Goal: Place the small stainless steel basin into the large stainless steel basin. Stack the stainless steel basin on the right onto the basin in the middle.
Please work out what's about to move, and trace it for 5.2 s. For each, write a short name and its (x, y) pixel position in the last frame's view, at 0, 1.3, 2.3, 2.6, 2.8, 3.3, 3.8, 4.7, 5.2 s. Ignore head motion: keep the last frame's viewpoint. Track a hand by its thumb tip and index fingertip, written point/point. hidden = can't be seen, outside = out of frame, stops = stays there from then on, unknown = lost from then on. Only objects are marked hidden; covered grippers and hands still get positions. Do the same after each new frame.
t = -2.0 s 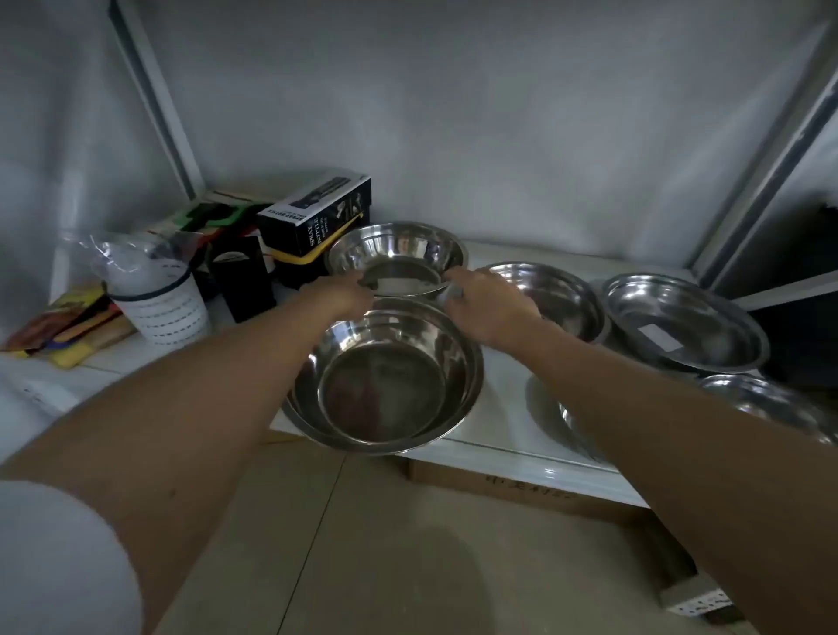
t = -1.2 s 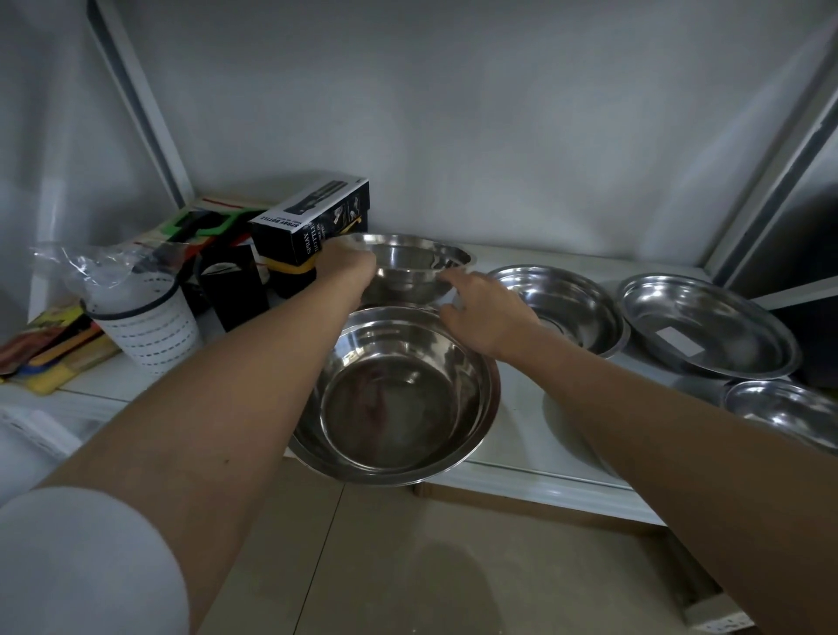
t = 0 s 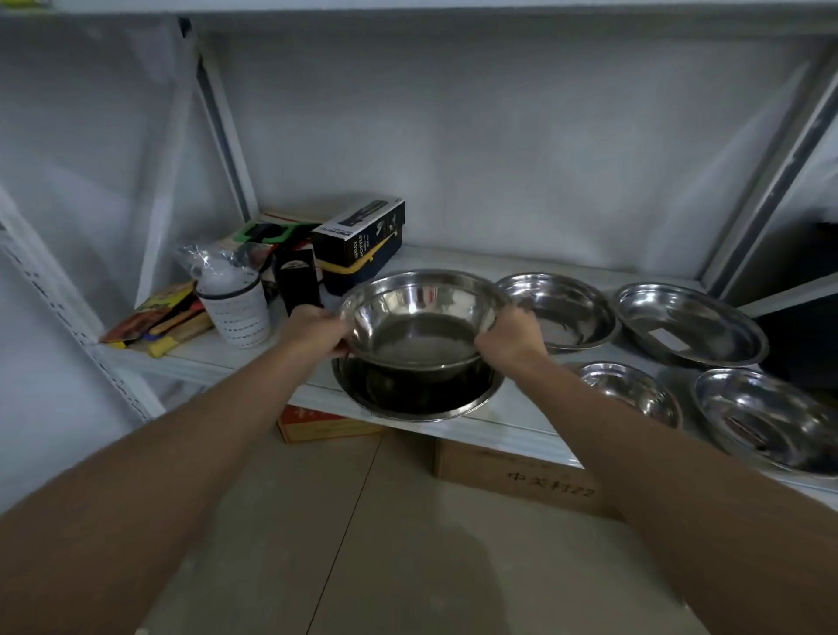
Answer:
deep stainless steel basin: (422, 322) (411, 361) stops
shallow steel basin with white label: (689, 325) (695, 316) (651, 237) (584, 231) (564, 261) (564, 299) (562, 304) (561, 304) (558, 259)
plain shallow steel basin: (555, 312) (555, 312) (555, 312) (555, 312) (555, 312) hidden hidden hidden (552, 269)
left hand: (354, 332)/(351, 330) (510, 318)/(510, 309) (560, 289)/(568, 254) (541, 282)/(533, 246) (529, 294)/(517, 262) (526, 330)/(531, 311) (525, 336)/(530, 320) (520, 321)/(523, 323) (500, 268)/(486, 245)
right hand: (478, 343)/(485, 335) (670, 332)/(663, 319) (656, 269)/(634, 253) (594, 272)/(578, 261) (569, 287)/(553, 275) (553, 320)/(540, 320) (577, 324)/(580, 315) (596, 333)/(597, 330) (616, 283)/(603, 276)

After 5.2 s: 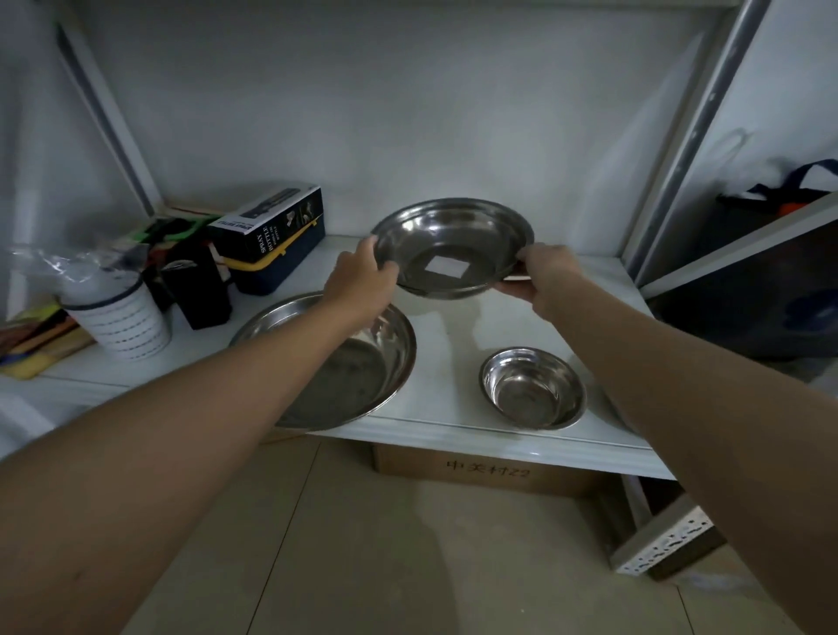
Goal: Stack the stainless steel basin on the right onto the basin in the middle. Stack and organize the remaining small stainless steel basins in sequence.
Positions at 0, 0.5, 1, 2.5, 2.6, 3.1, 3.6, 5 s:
shallow steel basin with white label: (452, 246) (283, 288) (300, 322) (319, 362) stops
plain shallow steel basin: (452, 257) (269, 304) (290, 337) hidden hidden hidden hidden hidden
small steel bowl: (532, 388) (532, 388) hidden (524, 380) (524, 380) (514, 370) (398, 290) (327, 356)
left hand: (392, 258)/(382, 234) (192, 313)/(203, 308) (228, 359)/(217, 344) (438, 354)/(435, 336) (447, 353)/(445, 336) (485, 363)/(491, 337) (353, 297)/(349, 284) (279, 367)/(282, 368)
right hand: (517, 268)/(507, 260) (377, 274)/(370, 279) (387, 317)/(381, 315) (552, 366)/(557, 373) (552, 367)/(554, 372) (564, 366)/(559, 360) (456, 296)/(440, 285) (360, 344)/(359, 343)

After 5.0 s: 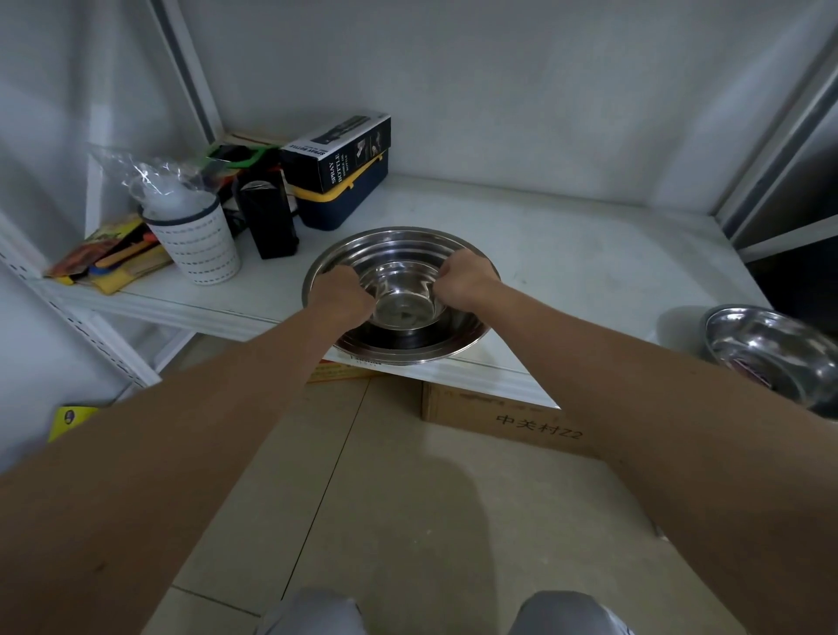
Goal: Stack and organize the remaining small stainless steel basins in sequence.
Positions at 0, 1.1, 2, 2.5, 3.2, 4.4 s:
small steel bowl: (402, 295) (402, 294) (402, 294) (402, 294) (403, 295) (366, 257)
steel basin with red and blue sticker: (771, 356) (783, 359) (596, 199) (435, 211) (473, 223) (394, 303)
left hand: (357, 300)/(358, 303) (587, 302)/(591, 286) (542, 194)/(533, 218) (393, 228)/(376, 222) (371, 301)/(365, 298) (328, 273)/(332, 275)
right hand: (443, 283)/(438, 283) (722, 355)/(716, 350) (597, 242)/(562, 221) (487, 216)/(503, 218) (528, 251)/(520, 238) (440, 304)/(437, 293)

